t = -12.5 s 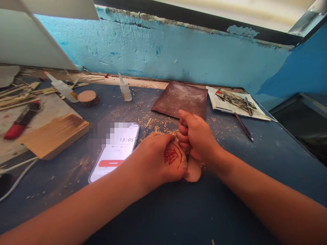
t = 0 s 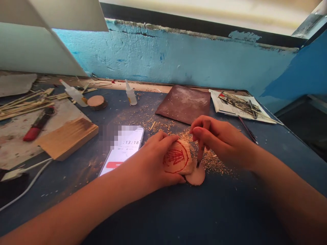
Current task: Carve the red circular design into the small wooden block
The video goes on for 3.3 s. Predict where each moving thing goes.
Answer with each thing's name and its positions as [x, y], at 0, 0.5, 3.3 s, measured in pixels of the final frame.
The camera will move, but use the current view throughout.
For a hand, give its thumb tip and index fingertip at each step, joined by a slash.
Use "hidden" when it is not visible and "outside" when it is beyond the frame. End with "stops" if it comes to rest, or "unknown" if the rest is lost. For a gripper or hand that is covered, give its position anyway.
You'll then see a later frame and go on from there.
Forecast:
left hand: [182, 178]/[179, 140] [183, 175]/[184, 148] [181, 177]/[182, 146]
right hand: [193, 130]/[193, 137] [205, 133]/[197, 150] unknown

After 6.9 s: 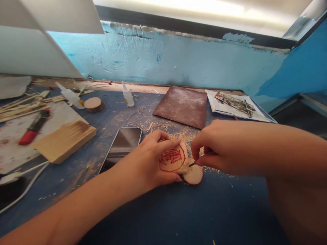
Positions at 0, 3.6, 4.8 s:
left hand: [178, 178]/[181, 145] [183, 181]/[183, 152] [184, 181]/[183, 149]
right hand: [205, 158]/[201, 161] [209, 159]/[211, 170] [208, 159]/[211, 165]

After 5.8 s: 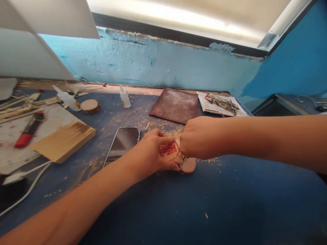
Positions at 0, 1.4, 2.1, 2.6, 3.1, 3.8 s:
small wooden block with red circular design: [170, 150] [170, 150] [168, 144] [169, 127] [162, 125] [150, 122]
wood-handled carving tool: hidden hidden [187, 138] [192, 121] [183, 132] [184, 129]
left hand: [180, 171]/[177, 150] [176, 169]/[177, 142] [176, 158]/[175, 125] [179, 129]/[173, 123] unknown
right hand: [194, 151]/[201, 155] [191, 158]/[200, 160] [176, 142]/[177, 139] [181, 122]/[182, 130] [173, 132]/[173, 145] [184, 133]/[176, 126]

